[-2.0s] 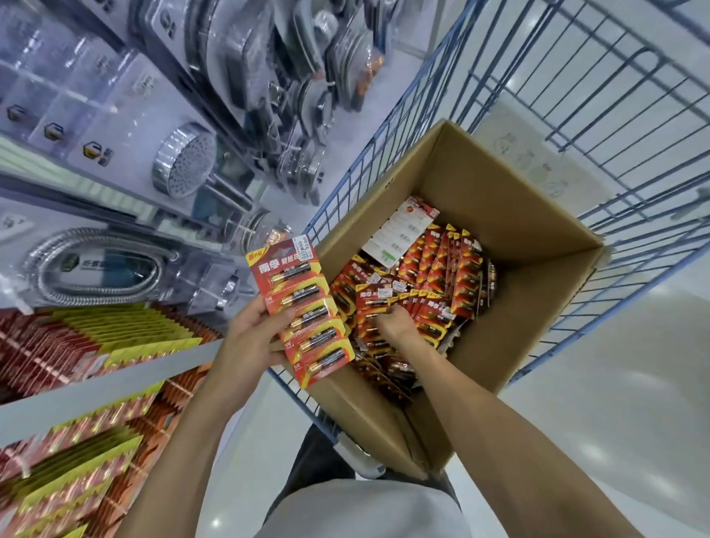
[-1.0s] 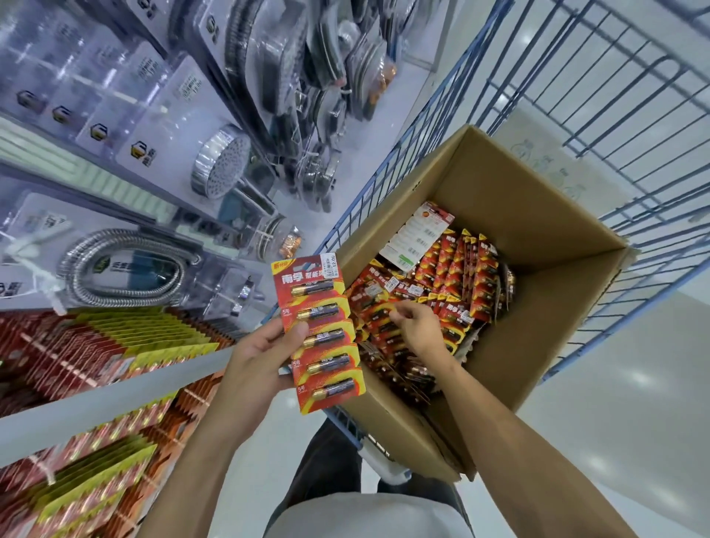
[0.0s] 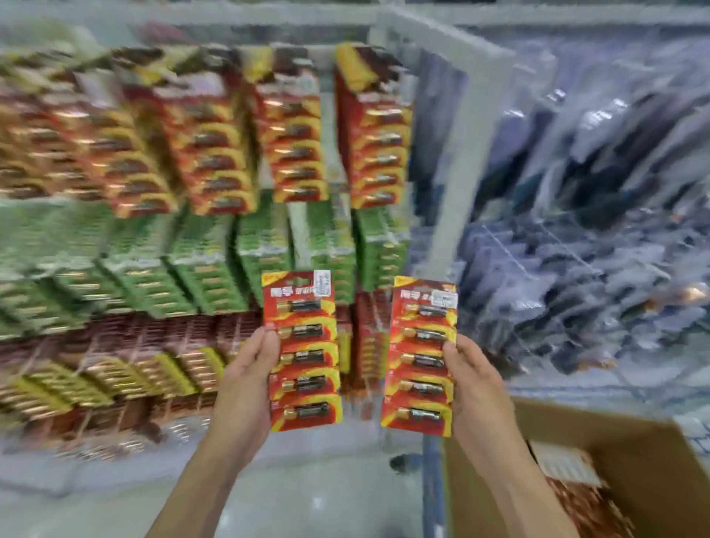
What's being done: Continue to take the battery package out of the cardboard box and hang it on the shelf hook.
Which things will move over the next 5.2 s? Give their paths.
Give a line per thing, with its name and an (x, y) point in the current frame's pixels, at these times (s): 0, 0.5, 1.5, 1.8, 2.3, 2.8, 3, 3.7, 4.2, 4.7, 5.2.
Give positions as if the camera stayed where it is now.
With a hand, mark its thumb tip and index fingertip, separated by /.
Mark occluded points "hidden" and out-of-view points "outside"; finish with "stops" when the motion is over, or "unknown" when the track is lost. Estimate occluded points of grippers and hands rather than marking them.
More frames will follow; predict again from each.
red and yellow battery pack: (302, 349) outside outside outside outside outside outside outside outside outside outside
red and yellow battery pack: (420, 356) outside outside outside outside outside outside outside outside outside outside
left hand: (275, 335)/(292, 327) outside outside outside outside outside outside outside outside outside outside
right hand: (443, 345)/(427, 339) (77, 304)/(66, 303) outside outside outside outside outside outside outside outside outside

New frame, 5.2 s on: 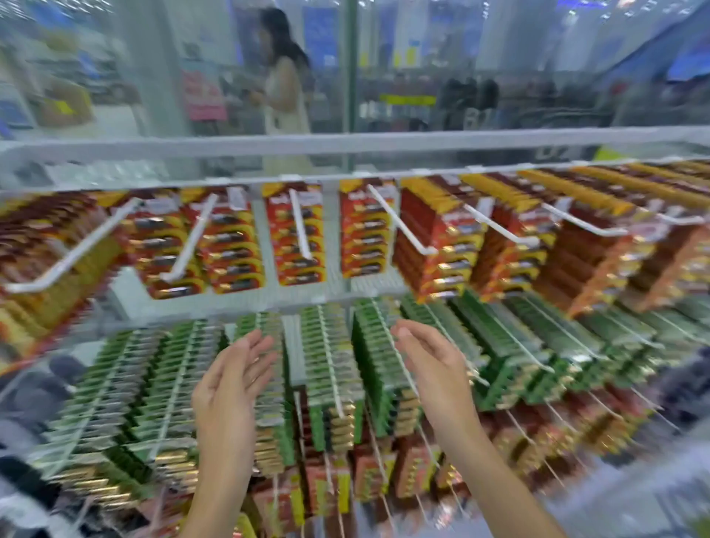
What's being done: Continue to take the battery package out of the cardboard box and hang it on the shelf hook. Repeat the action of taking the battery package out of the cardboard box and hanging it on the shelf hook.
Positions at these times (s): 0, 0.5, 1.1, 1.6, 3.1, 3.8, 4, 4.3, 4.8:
left hand: (243, 341)/(260, 333) (615, 474)/(631, 481) outside outside outside outside outside outside outside
right hand: (400, 330)/(392, 322) outside outside outside outside outside outside outside outside

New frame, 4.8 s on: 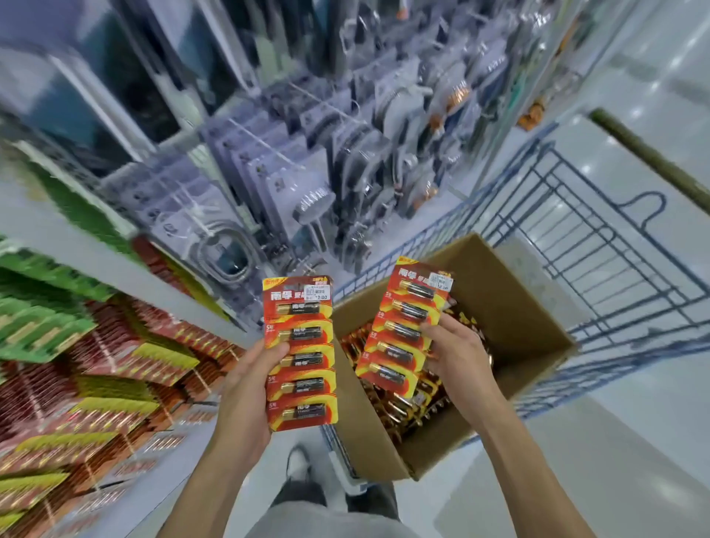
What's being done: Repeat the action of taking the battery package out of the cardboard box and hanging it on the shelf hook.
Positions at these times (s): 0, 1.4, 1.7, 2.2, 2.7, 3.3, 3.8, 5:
red and yellow battery pack: (405, 327) outside hidden hidden hidden hidden hidden hidden
right hand: (419, 323)/(406, 314) outside unknown

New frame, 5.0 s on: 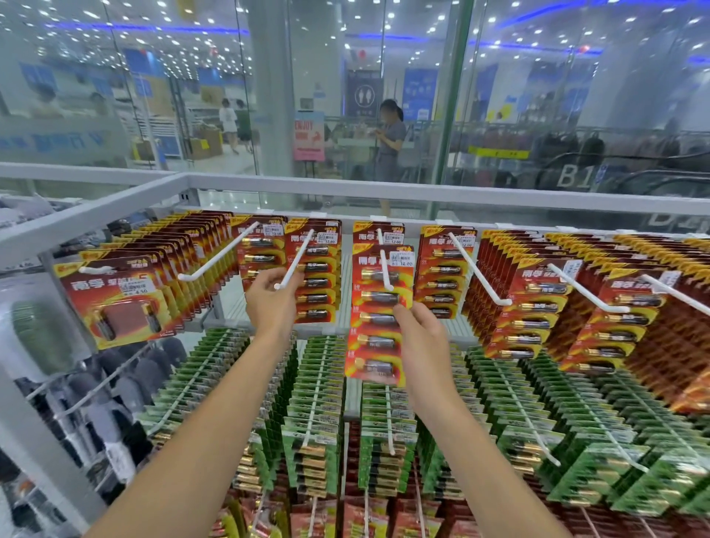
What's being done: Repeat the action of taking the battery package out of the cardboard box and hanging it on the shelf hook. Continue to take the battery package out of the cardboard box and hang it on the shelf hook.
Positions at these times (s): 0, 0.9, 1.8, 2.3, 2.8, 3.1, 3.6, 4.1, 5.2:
red and yellow battery pack: (379, 315) (378, 271) stops
left hand: (301, 271)/(293, 273) (314, 334)/(320, 325) outside outside outside outside outside outside outside
right hand: (397, 309)/(380, 307) (440, 338)/(434, 333) outside unknown

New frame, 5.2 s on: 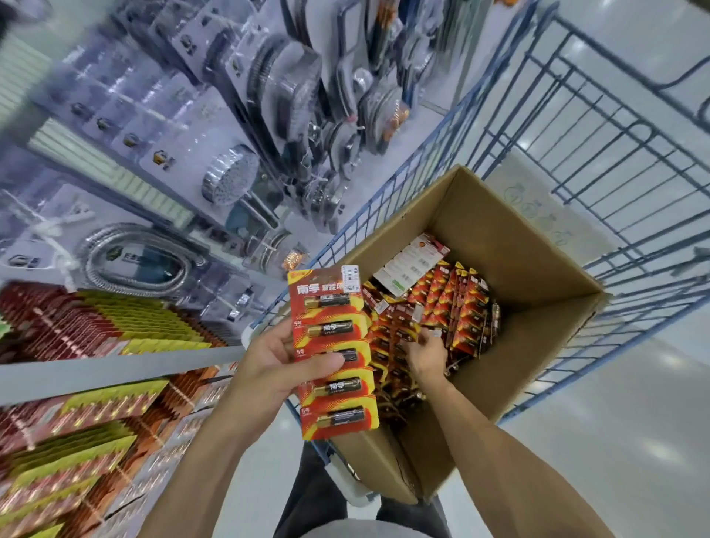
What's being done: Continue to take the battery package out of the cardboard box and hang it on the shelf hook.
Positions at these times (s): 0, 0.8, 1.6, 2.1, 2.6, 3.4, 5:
red and yellow battery pack: (333, 352) outside hidden hidden hidden hidden hidden
red and yellow battery pack: (402, 337) outside hidden hidden hidden hidden hidden
left hand: (342, 362)/(332, 324) outside unknown
right hand: (407, 341)/(407, 333) outside/(87, 485) unknown

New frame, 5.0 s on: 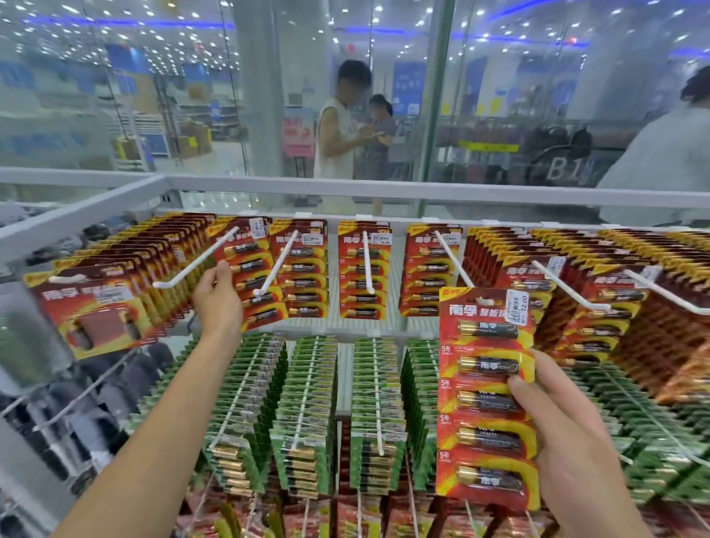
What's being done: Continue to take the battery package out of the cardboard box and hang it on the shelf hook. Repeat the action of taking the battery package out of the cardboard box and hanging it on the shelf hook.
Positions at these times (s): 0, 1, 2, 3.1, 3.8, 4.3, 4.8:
red and yellow battery pack: (487, 397) (431, 280) (453, 284) hidden hidden hidden hidden
left hand: (221, 260)/(243, 266) (223, 285)/(227, 278) (510, 476)/(527, 471) outside outside outside outside
right hand: (557, 333)/(515, 310) (445, 280)/(436, 284) outside unknown

